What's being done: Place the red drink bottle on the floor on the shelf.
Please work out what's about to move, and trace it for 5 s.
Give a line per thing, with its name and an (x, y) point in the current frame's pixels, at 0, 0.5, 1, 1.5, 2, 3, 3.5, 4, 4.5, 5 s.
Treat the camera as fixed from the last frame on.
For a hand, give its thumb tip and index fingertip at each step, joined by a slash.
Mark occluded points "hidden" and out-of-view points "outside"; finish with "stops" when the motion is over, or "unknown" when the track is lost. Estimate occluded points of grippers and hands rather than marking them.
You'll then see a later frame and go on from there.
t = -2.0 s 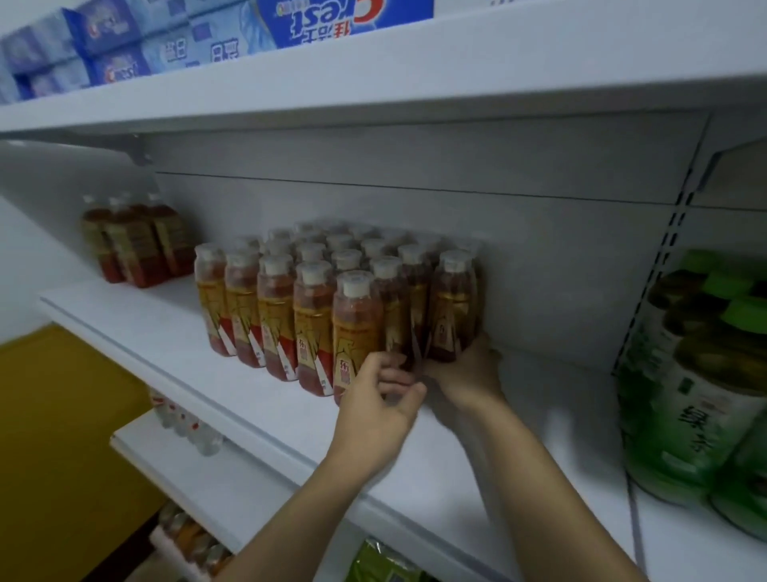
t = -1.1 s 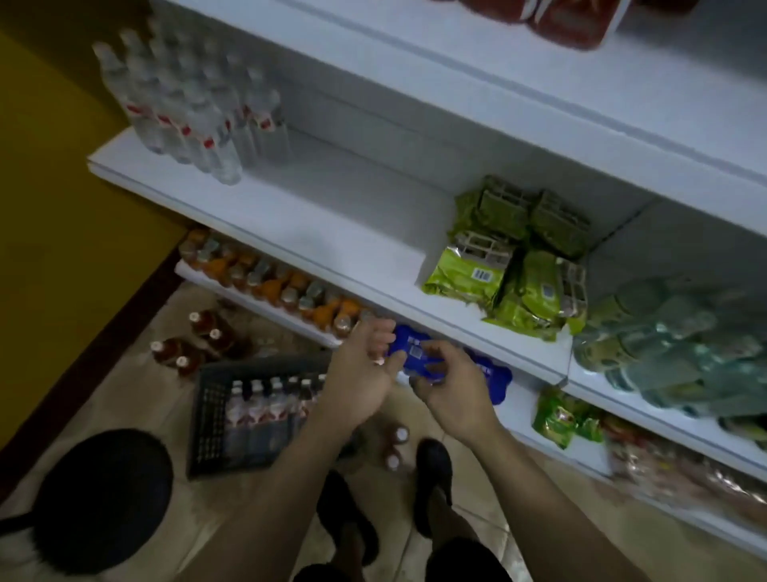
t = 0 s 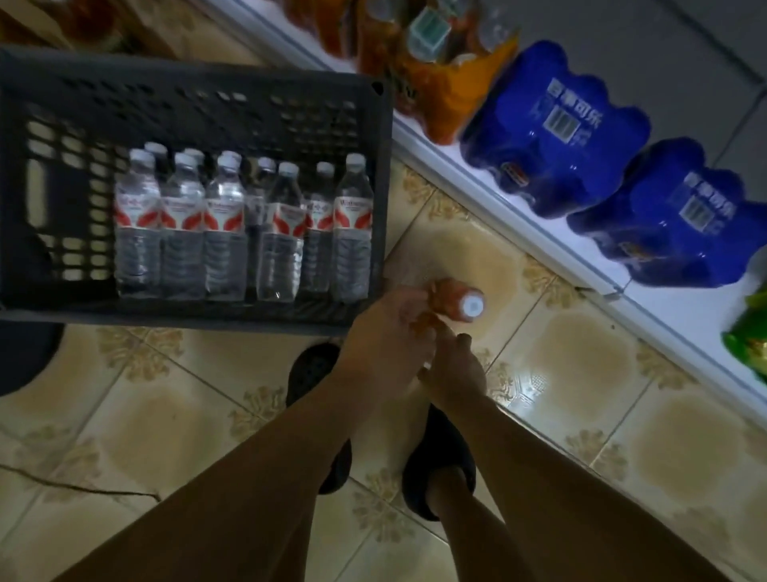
red drink bottle with gold label: (427, 331) (464, 360) hidden hidden hidden hidden hidden hidden hidden hidden
left hand: (427, 330)/(432, 301) (451, 324)/(464, 253) unknown
right hand: (418, 363)/(439, 330) (456, 373)/(484, 342) unknown

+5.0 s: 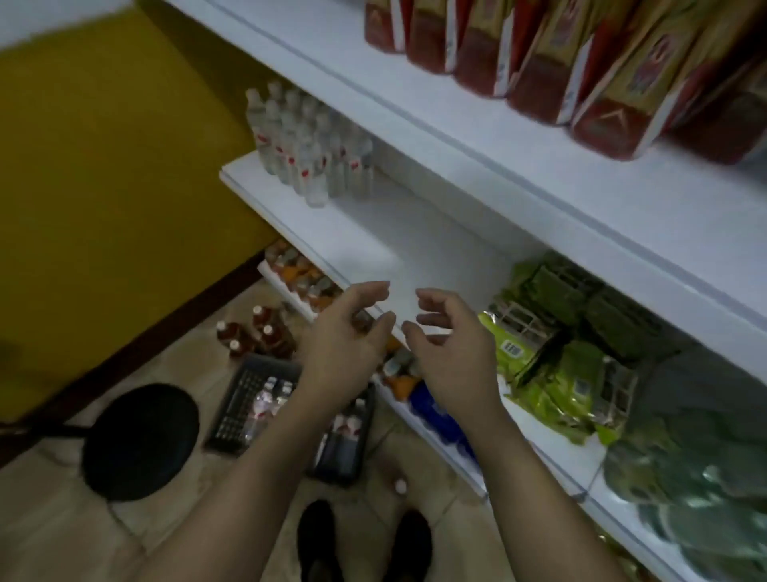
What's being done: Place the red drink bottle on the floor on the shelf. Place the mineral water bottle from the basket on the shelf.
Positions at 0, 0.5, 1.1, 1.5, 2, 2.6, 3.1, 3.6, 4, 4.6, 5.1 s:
red drink bottle with gold label: (394, 478) (394, 478) (390, 480) (397, 484) (395, 461) (355, 296) (370, 81) (659, 128) (663, 131) (655, 123) (655, 123)
left hand: (394, 308)/(394, 281) (350, 427)/(356, 425) (361, 463)/(365, 452) (374, 470)/(377, 458) (378, 462)/(381, 438) (325, 328)/(314, 264) outside outside outside (559, 152)/(529, 94) (232, 274)/(221, 242)
right hand: (405, 321)/(412, 291) (375, 454)/(389, 438) (386, 487)/(401, 478) (393, 488)/(406, 486) (390, 458)/(402, 457) (284, 287)/(307, 248) (191, 56)/outside (715, 103)/outside (740, 103)/outside (719, 136)/outside (274, 286)/(288, 250)

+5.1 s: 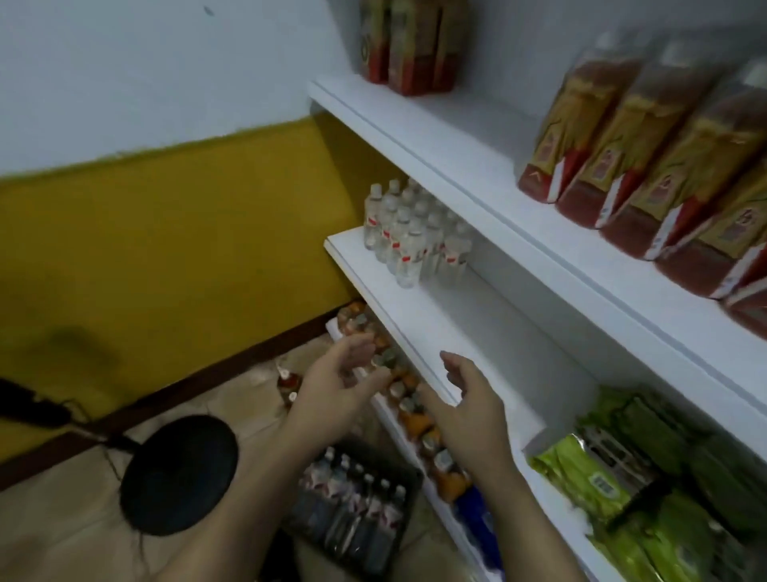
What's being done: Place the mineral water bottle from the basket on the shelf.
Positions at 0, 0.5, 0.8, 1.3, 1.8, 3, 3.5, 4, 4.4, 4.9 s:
clear water bottle with red-white label: (350, 512) (350, 512) (350, 512) (350, 512) (350, 508) (353, 424) (398, 309) (455, 267) (466, 263) (462, 271)
left hand: (388, 366)/(379, 334) (302, 403)/(300, 393) (328, 432)/(326, 429) (344, 487)/(345, 484) (338, 485)/(338, 481) (355, 409)/(350, 397) (398, 301)/(391, 283) (411, 306)/(397, 292) (405, 307)/(390, 295) (366, 331)/(364, 318)
right hand: (416, 382)/(431, 351) (322, 428)/(341, 426) (341, 464)/(349, 464) (343, 509)/(352, 510) (352, 510)/(353, 513) (335, 411)/(347, 403) (374, 315)/(381, 301) (418, 277)/(440, 269) (422, 274)/(448, 270) (366, 329)/(373, 318)

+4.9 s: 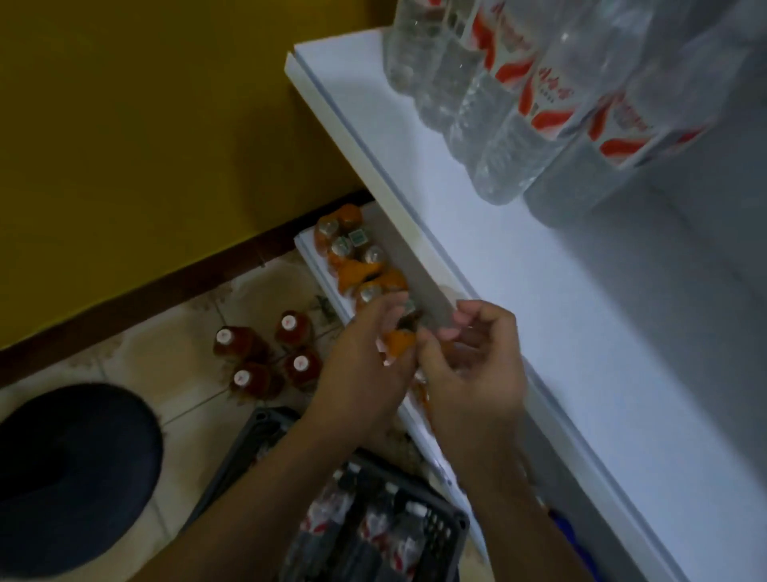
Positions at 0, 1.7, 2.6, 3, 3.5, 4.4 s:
clear water bottle with red-white label: hidden (346, 542) (340, 560) (349, 531) (552, 393) (595, 162)
left hand: (422, 334)/(411, 289) (349, 563)/(346, 537) outside/(299, 560) (371, 564)/(353, 507) (578, 475)/(547, 360) (577, 217)/(547, 161)
right hand: (423, 333)/(455, 309) (360, 572)/(391, 568) (318, 573)/(345, 552) (323, 546)/(350, 511) (483, 445)/(531, 369) (537, 208)/(602, 177)

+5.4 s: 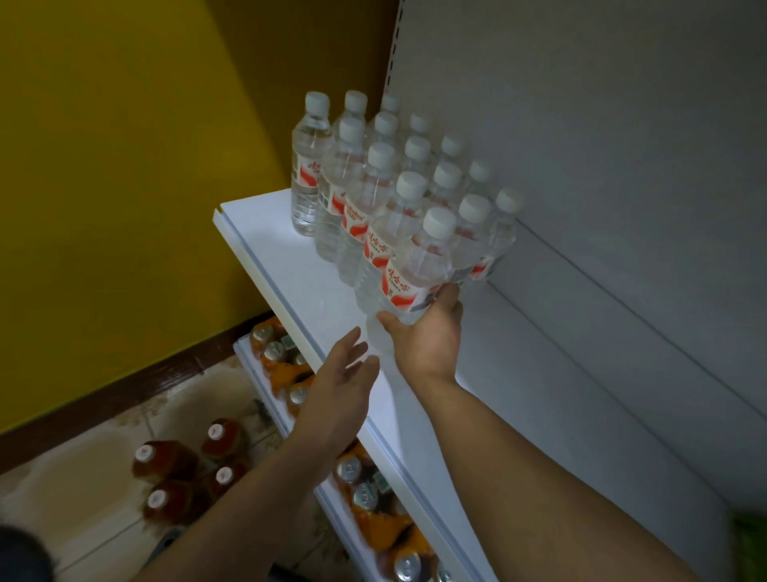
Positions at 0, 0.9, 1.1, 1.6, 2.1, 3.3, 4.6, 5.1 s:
left hand: (375, 349)/(360, 320) (328, 401)/(317, 369) (326, 404)/(314, 364) (408, 351)/(376, 297) (402, 334)/(374, 287) (371, 417)/(348, 367) outside outside
right hand: (375, 308)/(434, 278) (382, 311)/(441, 281) (381, 309)/(442, 282) (472, 318)/(486, 305) (448, 312)/(466, 272) (374, 417)/(392, 381) outside outside

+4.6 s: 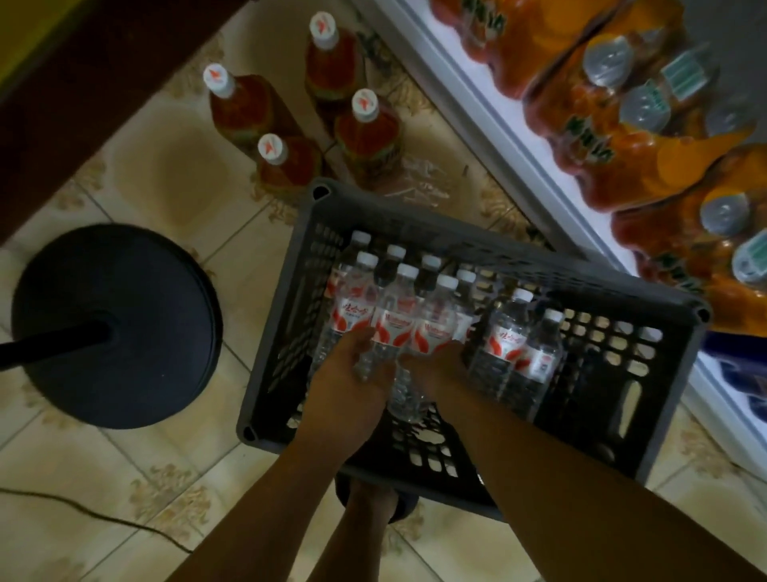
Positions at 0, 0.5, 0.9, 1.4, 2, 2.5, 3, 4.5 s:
clear water bottle with red-white label: (428, 346) (439, 348) (524, 368) hidden hidden hidden hidden hidden
left hand: (395, 351)/(380, 320) (411, 341)/(399, 315) (508, 243)/(452, 204) unknown
right hand: (391, 351)/(437, 340) (407, 363)/(437, 335) (454, 405)/(492, 324) unknown

